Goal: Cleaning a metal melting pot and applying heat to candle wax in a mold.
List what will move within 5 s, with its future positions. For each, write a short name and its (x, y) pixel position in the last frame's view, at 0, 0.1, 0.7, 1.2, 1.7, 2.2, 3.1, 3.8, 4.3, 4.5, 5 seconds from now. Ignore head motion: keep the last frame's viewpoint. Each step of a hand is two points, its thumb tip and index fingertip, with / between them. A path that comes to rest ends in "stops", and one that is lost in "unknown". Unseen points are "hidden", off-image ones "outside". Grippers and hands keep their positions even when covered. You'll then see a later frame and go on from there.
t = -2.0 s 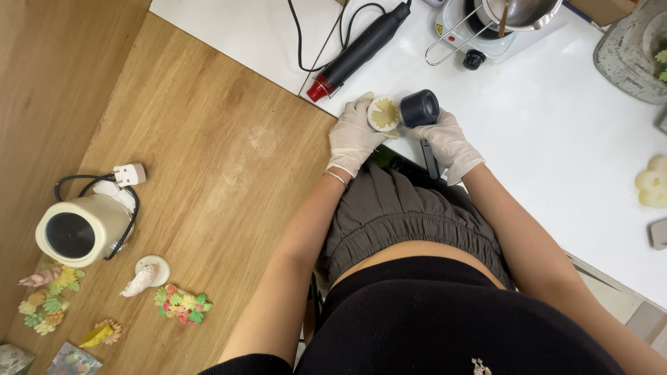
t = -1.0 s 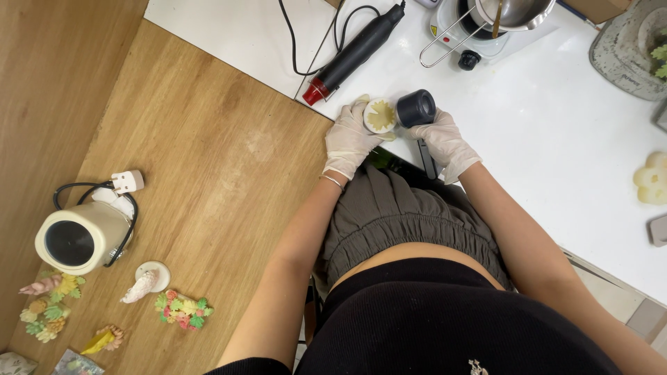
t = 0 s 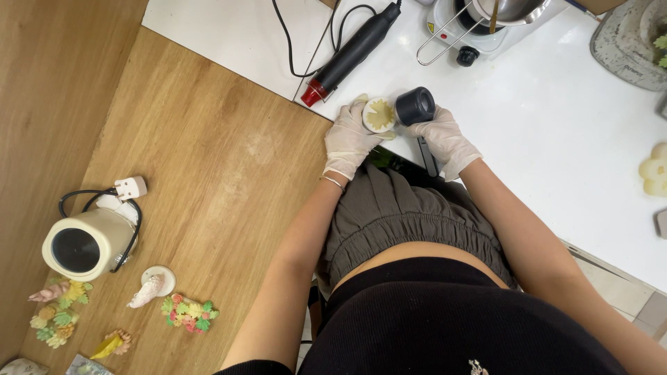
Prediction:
black handheld fan: (417, 115) (417, 114) (416, 114) (416, 113) (400, 97) (391, 99) (397, 102) stops
right hand: (408, 130)/(409, 114) (407, 131)/(410, 115) (402, 129)/(408, 113) (406, 129)/(409, 115) (399, 116)/(401, 100) (387, 115)/(393, 100) (394, 119)/(395, 98) stops

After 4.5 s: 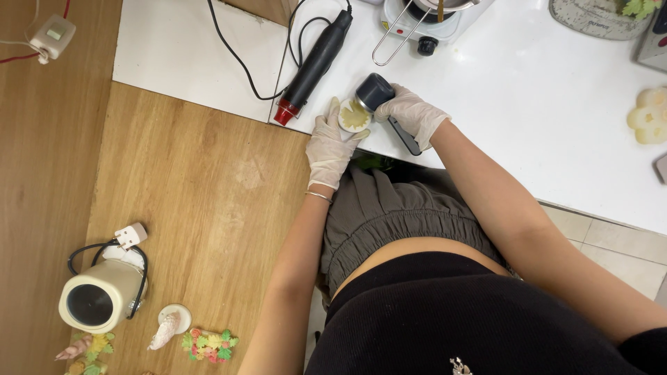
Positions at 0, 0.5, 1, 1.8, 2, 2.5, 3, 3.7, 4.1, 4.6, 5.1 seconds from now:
black handheld fan: (377, 99) (376, 100) (374, 99) (392, 107) (408, 105) (487, 122) (600, 120) outside outside outside outside
round white mold with wax: (354, 116) (355, 115) (351, 116) (361, 118) (381, 112) (432, 116) (543, 115) (587, 129) stops
translucent multi-cavity flower mold: (648, 117) (648, 117) (648, 117) (648, 117) (648, 117) (648, 117) (648, 117) outside (658, 90) (648, 91) (644, 92)
left hand: (369, 134)/(332, 96) (369, 135)/(332, 97) (367, 134)/(330, 97) (380, 135)/(345, 94) (392, 132)/(369, 86) (440, 138)/(427, 87) (550, 142)/(544, 85) (657, 120)/outside (651, 121)/outside (645, 121)/(663, 54) (648, 113)/(642, 65)
right hand: (377, 117)/(375, 95) (377, 118)/(375, 96) (373, 116)/(373, 94) (388, 117)/(396, 103) (401, 117)/(410, 101) (476, 131)/(485, 118) (596, 129)/(599, 115) outside outside outside outside

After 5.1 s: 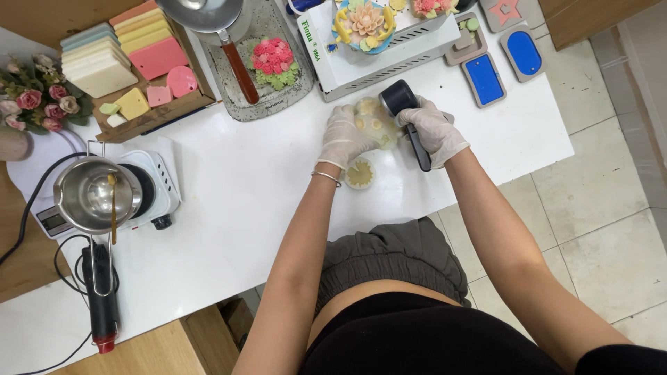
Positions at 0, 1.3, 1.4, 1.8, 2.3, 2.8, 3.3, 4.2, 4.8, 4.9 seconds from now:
black handheld fan: (401, 105) (355, 117) (351, 120) (357, 122) (358, 122) (356, 119) (356, 122) (360, 125) stops
translucent multi-cavity flower mold: (376, 123) (341, 148) (342, 147) (336, 150) (348, 140) stops
left hand: (381, 147)/(355, 112) (324, 163)/(313, 147) (328, 163)/(317, 150) (345, 172)/(305, 145) (331, 168)/(311, 147) (318, 158)/(314, 159) (320, 159)/(315, 159) (324, 162)/(320, 164) stops
right hand: (398, 119)/(398, 104) (358, 132)/(359, 112) (354, 132)/(355, 111) (360, 137)/(359, 120) (361, 135)/(362, 120) (358, 130)/(366, 112) (359, 131)/(366, 112) (363, 134)/(372, 116) stops

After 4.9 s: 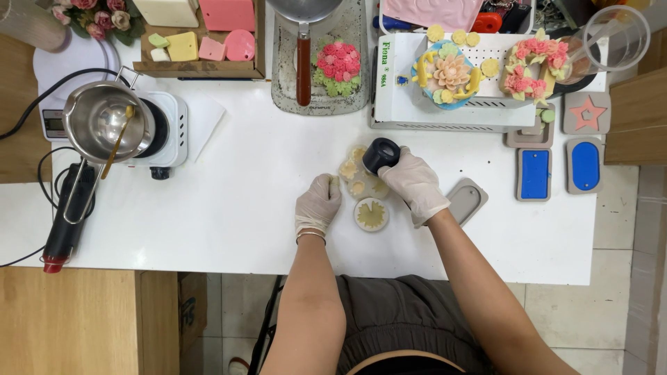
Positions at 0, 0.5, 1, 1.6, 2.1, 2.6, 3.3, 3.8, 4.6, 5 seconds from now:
black handheld fan: (384, 159) (390, 158) (389, 157) (389, 158) (403, 181) (402, 240) (390, 249) (391, 246) stops
right hand: (382, 170)/(398, 155) (388, 170)/(401, 155) (389, 170)/(401, 156) (388, 172)/(399, 158) (394, 195)/(407, 171) (395, 244)/(410, 203) (394, 249)/(390, 225) (400, 247)/(392, 221) (396, 246)/(392, 219) (393, 247)/(392, 216)

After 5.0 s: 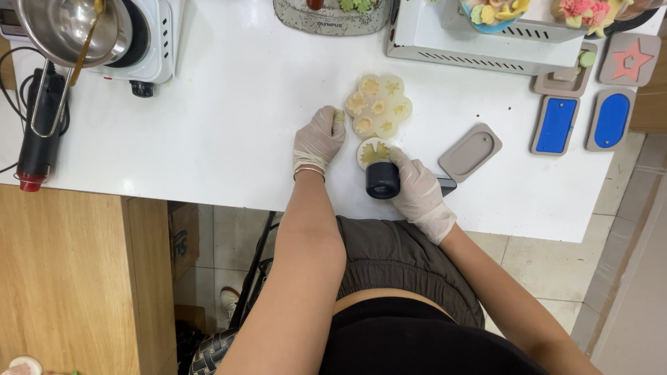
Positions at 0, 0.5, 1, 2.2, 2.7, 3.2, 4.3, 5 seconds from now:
black handheld fan: (388, 180) (383, 151) (379, 137) (370, 124) (370, 122) (396, 110) (392, 68) (371, 88)
left hand: (340, 115)/(332, 116) (340, 113)/(334, 114) (339, 112)/(332, 114) (335, 106)/(329, 109) (333, 105)/(326, 110) (333, 104)/(326, 106) (333, 99)/(325, 101) (331, 97)/(325, 99)
right hand: (389, 184)/(392, 150) (390, 159)/(390, 121) (382, 148)/(390, 107) (369, 137)/(382, 105) (368, 136)/(381, 101) (382, 125)/(402, 87) (383, 96)/(383, 69) (362, 112)/(379, 68)

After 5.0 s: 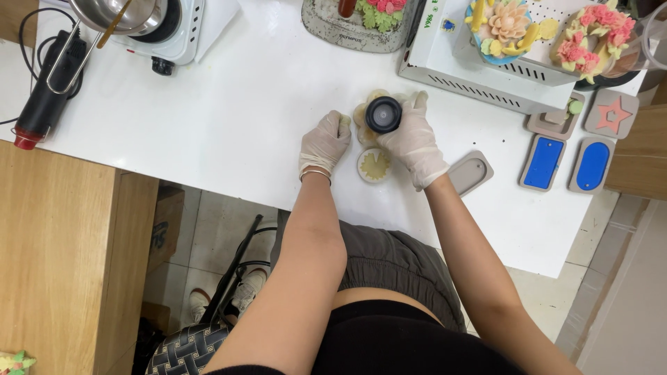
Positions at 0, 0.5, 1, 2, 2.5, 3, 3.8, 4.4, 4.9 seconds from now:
black handheld fan: (385, 117) (396, 147) (401, 148) (419, 145) (421, 140) (419, 136) (441, 142) (438, 138) (437, 146)
left hand: (346, 119)/(339, 121) (346, 118)/(339, 119) (344, 119)/(338, 120) (344, 120)/(339, 120) (346, 121)/(341, 121) (346, 122)/(341, 122) (346, 119)/(341, 120) (348, 118)/(341, 119) (342, 97)/(344, 102)
right hand: (374, 137)/(394, 100) (384, 162)/(407, 128) (387, 164)/(409, 128) (407, 151)/(423, 133) (418, 146)/(422, 128) (418, 143)/(420, 128) (422, 148)/(447, 137) (423, 146)/(441, 141) (430, 165)/(430, 151)

